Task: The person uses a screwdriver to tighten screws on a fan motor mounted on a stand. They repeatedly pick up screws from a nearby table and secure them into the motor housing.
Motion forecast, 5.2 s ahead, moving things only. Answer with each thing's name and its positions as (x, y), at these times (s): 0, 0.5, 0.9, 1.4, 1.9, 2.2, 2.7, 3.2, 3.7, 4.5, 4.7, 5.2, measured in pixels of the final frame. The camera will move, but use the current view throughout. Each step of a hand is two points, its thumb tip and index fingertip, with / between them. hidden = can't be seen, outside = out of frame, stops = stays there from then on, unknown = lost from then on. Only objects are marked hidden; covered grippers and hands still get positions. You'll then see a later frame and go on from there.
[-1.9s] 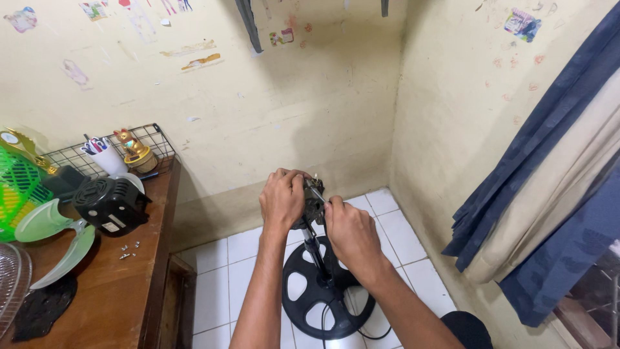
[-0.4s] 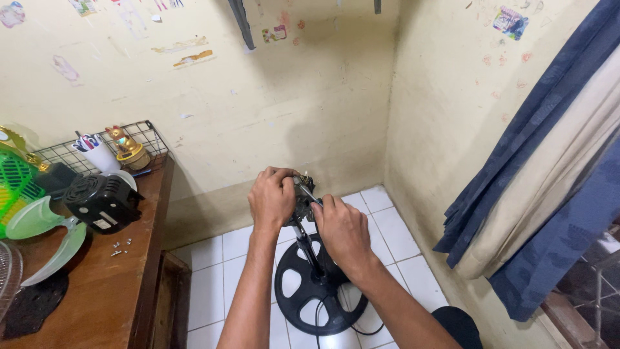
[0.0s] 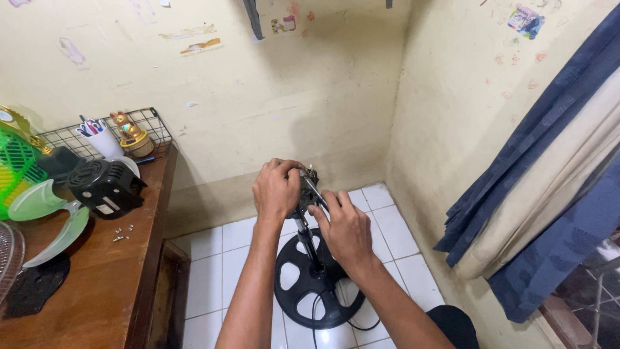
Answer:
right hand: (311, 208)/(322, 195) (316, 208)/(316, 192) (322, 198)/(325, 195) (314, 209)/(320, 190) (321, 206)/(321, 190) (318, 197)/(329, 192) (319, 207)/(318, 193) (321, 200)/(329, 200) (319, 197)/(334, 200) (318, 202)/(328, 191) (322, 198)/(332, 206) (316, 200)/(330, 187)

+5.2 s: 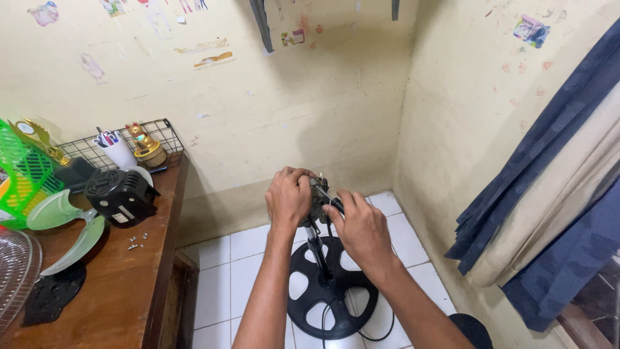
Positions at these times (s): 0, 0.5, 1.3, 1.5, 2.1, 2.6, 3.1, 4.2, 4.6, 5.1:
black-handled screwdriver: (332, 200) (328, 199) (326, 200) (331, 200) (330, 202) (326, 197) (333, 205) (331, 182) (333, 178) (327, 180)
gray metal fan motor: (313, 201) (313, 201) (311, 201) (311, 202) (300, 204) (302, 200) (307, 200) stops
right hand: (326, 208)/(340, 196) (332, 214)/(337, 207) (328, 212)/(332, 203) (330, 204)/(343, 208) (330, 209)/(338, 207) (331, 213)/(332, 198) (331, 215)/(336, 202) (315, 189)/(326, 194) (319, 186)/(322, 190) (321, 188)/(323, 194)

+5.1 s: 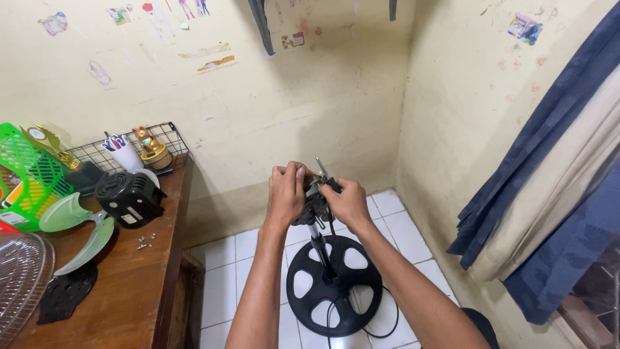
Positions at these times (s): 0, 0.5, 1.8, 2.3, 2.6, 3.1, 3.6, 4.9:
black-handled screwdriver: (328, 178) (358, 194) (365, 283) (358, 286) (363, 292) (374, 294) (374, 295) (368, 296)
gray metal fan motor: (312, 201) (311, 199) (305, 187) stops
long silver bolt: hidden (334, 197) (337, 282) (332, 294) (331, 300) (337, 307) stops
left hand: (303, 169)/(307, 172) (298, 169)/(302, 171) (335, 300)/(332, 290) (329, 303)/(324, 293) (324, 305)/(321, 302) (329, 313)/(327, 306) (337, 313)/(332, 307) (332, 313)/(326, 303)
right hand: (323, 186)/(325, 192) (340, 201)/(343, 201) (343, 289)/(339, 286) (339, 295)/(332, 292) (339, 300)/(334, 299) (348, 302)/(344, 304) (347, 301)/(341, 303) (348, 300)/(340, 302)

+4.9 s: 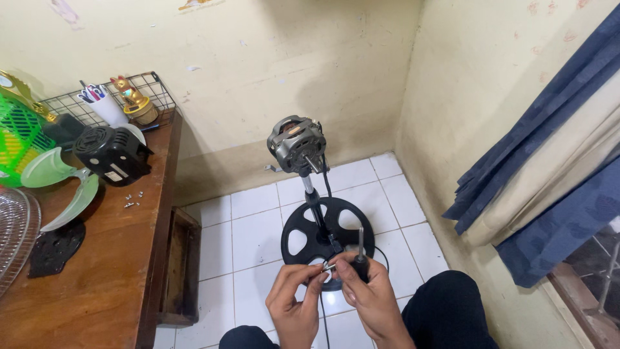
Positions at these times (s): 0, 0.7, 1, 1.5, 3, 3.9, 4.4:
black-handled screwdriver: (361, 259) (376, 261) (379, 264) (362, 270) stops
long silver bolt: (329, 268) (340, 259) (342, 261) (324, 273) (334, 267) stops
small silver nut: hidden (299, 268) (309, 269) (316, 272) (329, 268) stops
left hand: (324, 274)/(318, 265) (299, 270)/(299, 263) (309, 272)/(307, 263) (316, 275)/(316, 267) (332, 281)/(325, 258) (324, 280)/(318, 259) (330, 279)/(318, 260)
right hand: (341, 263)/(332, 264) (347, 263)/(341, 256) (349, 267)/(344, 259) (333, 277)/(329, 271) (343, 265)/(340, 267) (336, 270)/(333, 266) (336, 268)/(334, 264)

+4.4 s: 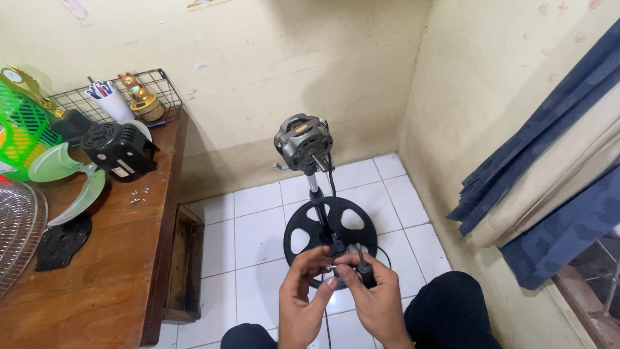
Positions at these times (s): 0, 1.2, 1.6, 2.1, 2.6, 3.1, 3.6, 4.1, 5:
long silver bolt: (332, 268) (338, 266) (341, 264) (345, 268) (339, 271) (334, 277) (338, 278) (347, 275) (327, 287)
left hand: (333, 278)/(321, 259) (332, 274)/(323, 255) (330, 269)/(330, 267) (327, 275)/(325, 267) (330, 271)/(329, 268) (328, 267)/(330, 263) (329, 268)/(329, 263) (340, 272)/(335, 264) (334, 271)/(332, 262)

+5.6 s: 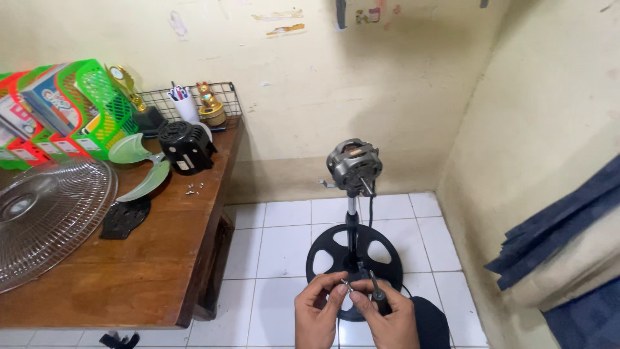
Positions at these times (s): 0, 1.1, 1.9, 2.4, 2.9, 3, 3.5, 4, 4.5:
black-handled screwdriver: (378, 294) (349, 197) (353, 192) (355, 193) (381, 226) (397, 229) (442, 171) (422, 197) (442, 176)
gray metal fan motor: (354, 167) (354, 167) (354, 167) (354, 167) (354, 167) (354, 167) (402, 187) (393, 190) (382, 179)
long silver bolt: (347, 285) (362, 163) (356, 147) (361, 160) stops
left hand: (346, 287)/(346, 276) (325, 203)/(325, 201) (326, 187)/(323, 185) (321, 193)/(315, 186) (325, 214)/(320, 205) (337, 217)/(332, 206) (401, 177)/(390, 161) (393, 163)/(395, 161) (380, 154)/(387, 150)
right hand: (352, 294)/(354, 288) (340, 203)/(344, 199) (348, 196)/(353, 190) (349, 196)/(354, 192) (369, 231)/(367, 230) (383, 234)/(379, 232) (432, 174)/(430, 169) (415, 195)/(415, 186) (427, 173)/(417, 172)

